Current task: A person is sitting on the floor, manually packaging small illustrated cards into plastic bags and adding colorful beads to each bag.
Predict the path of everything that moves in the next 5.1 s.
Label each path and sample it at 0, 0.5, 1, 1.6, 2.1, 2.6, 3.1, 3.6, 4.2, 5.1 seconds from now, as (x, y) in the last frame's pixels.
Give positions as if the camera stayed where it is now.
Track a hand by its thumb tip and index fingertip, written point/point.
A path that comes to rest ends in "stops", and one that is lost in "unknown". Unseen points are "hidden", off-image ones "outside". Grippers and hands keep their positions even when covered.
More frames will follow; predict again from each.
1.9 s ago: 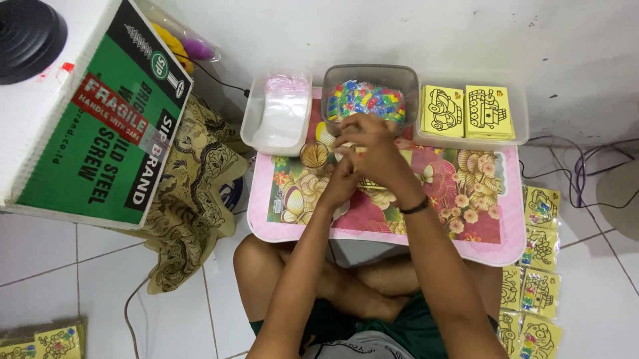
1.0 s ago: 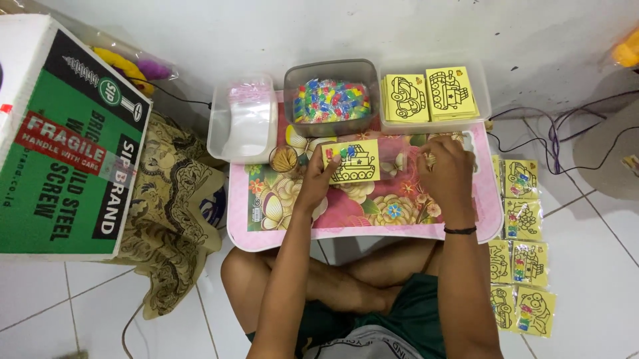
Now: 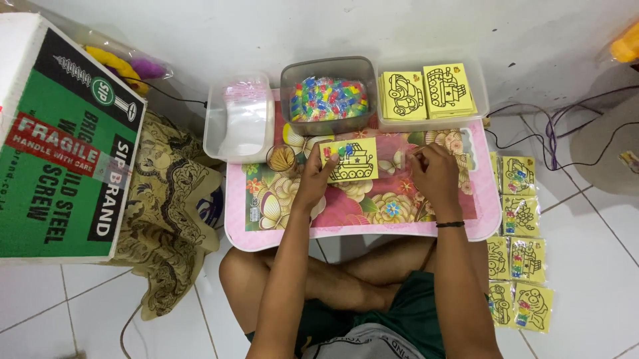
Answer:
bagged yellow ship card with beads: (350, 161) (350, 162) (350, 161) (348, 160) (345, 154) (347, 155) (363, 157) (359, 158) (358, 175) (364, 174)
left hand: (333, 154)/(336, 143) (334, 155)/(338, 142) (333, 156)/(337, 143) (330, 154)/(332, 141) (327, 152)/(324, 136) (330, 153)/(329, 138) (345, 166)/(342, 154) (341, 162)/(338, 161) (338, 160)/(342, 145) (345, 164)/(341, 145)
right hand: (410, 159)/(412, 157) (407, 157)/(411, 157) (408, 159)/(411, 156) (373, 167)/(372, 154) (395, 131)/(389, 129) (367, 161)/(372, 150) (381, 142)/(391, 115) (380, 142)/(398, 101) (370, 159)/(370, 141) (375, 150)/(380, 157)

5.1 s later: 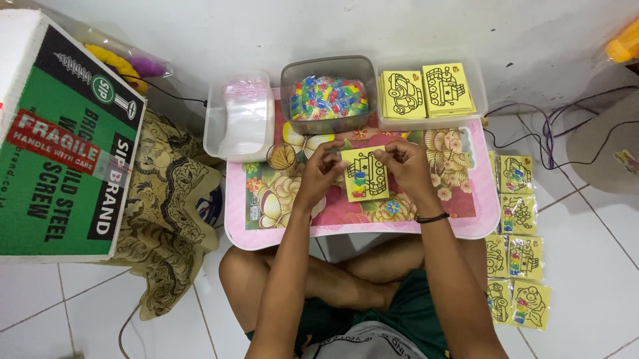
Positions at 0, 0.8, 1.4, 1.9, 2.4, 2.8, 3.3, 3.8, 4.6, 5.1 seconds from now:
bagged yellow ship card with beads: (365, 175) (389, 172) (578, 239) (535, 303) (531, 296) (541, 302) (543, 302) (543, 299) (535, 295) (535, 295)
left hand: (346, 164)/(342, 145) (346, 160)/(347, 148) (344, 154)/(345, 147) (339, 151)/(342, 148) (339, 152)/(343, 149) (342, 153)/(345, 150) (342, 153)/(346, 150) (344, 152)/(347, 150) (348, 157)/(352, 153) (343, 165)/(345, 157)
right hand: (377, 150)/(382, 157) (408, 153)/(407, 153) (589, 244)/(599, 229) (552, 303)/(558, 296) (544, 294)/(561, 283) (497, 292)/(509, 279) (488, 282)/(508, 272) (494, 283)/(523, 273) (436, 136)/(443, 121) (255, 129)/(254, 125)

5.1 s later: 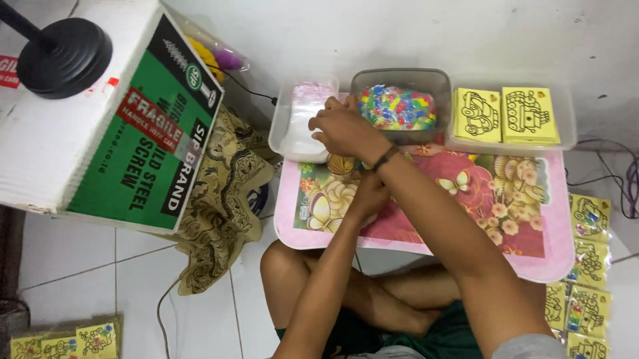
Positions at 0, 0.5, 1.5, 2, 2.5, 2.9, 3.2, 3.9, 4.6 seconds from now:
clear plastic bag: (309, 120) (304, 118) (430, 166) (422, 184) (420, 178) (422, 180) (423, 182) (427, 185) (421, 184)
left hand: (395, 183)/(399, 175) (397, 189)/(398, 168) (372, 161)/(396, 168) (407, 177)/(408, 174) (404, 174)/(411, 175) (412, 187)/(412, 190) (413, 188)/(410, 188) (421, 193)/(415, 195) (413, 195)/(409, 191)
right hand: (316, 136)/(315, 132) (317, 140)/(325, 130) (452, 177)/(458, 159) (443, 184)/(455, 156) (434, 181)/(449, 152) (432, 182)/(449, 156) (440, 184)/(446, 170) (445, 177)/(428, 192) (486, 147)/(489, 142)

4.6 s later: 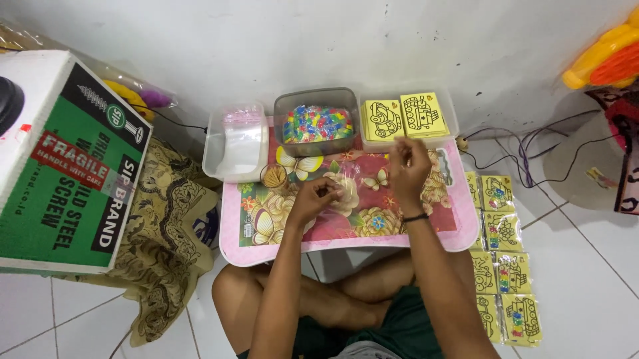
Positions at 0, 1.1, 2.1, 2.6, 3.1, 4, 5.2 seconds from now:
yellow car picture card: (383, 119) (380, 119) (408, 147) (396, 150) (380, 162) (379, 169) (348, 199)
right hand: (392, 144)/(393, 139) (387, 136)/(382, 128) (432, 155)/(426, 150) (406, 167)/(424, 151) (398, 173)/(409, 153) (400, 172)/(404, 154) (376, 189)/(366, 184)

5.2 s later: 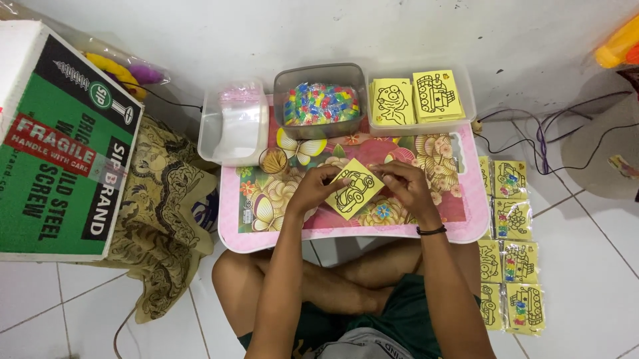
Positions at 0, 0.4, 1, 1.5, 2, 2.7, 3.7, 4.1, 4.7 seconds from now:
yellow car picture card: (352, 188) (348, 194) (349, 195) (359, 168) (355, 168) (352, 169) (350, 165) stops
clear plastic bag: (357, 184) (354, 189) (355, 190) (370, 167) (367, 166) (364, 166) (356, 163) stops
small packet of colorful beads: hidden hidden hidden hidden hidden hidden (320, 93) (334, 92) (419, 141)
left hand: (349, 184)/(346, 186) (349, 184)/(347, 186) (341, 176)/(342, 182) (338, 170)/(336, 187) (340, 177)/(338, 185) (335, 174)/(339, 179) stops
right hand: (384, 178)/(373, 172) (374, 185)/(364, 174) (376, 181)/(370, 175) (398, 160)/(392, 155) (386, 168)/(382, 155) (415, 158)/(402, 160) (325, 100)/(323, 97) (336, 95)/(335, 89) (433, 146)/(432, 131)

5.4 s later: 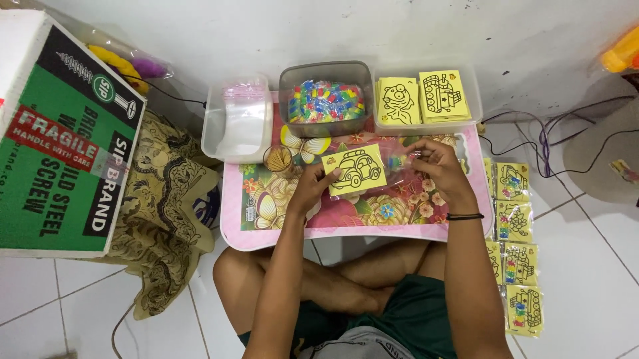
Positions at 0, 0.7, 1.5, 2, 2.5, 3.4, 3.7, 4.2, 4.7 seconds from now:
small packet of colorful beads: (398, 162) (387, 167) (373, 171) (362, 171) (354, 171) (351, 168) (350, 167) (344, 164) (343, 164)
right hand: (409, 162)/(408, 151) (397, 165)/(399, 152) (380, 172)/(376, 158) (367, 172)/(376, 164) (366, 172)/(369, 168) (366, 168)/(366, 160) (368, 173)/(368, 164) (373, 170)/(377, 167) (378, 158)/(380, 153)

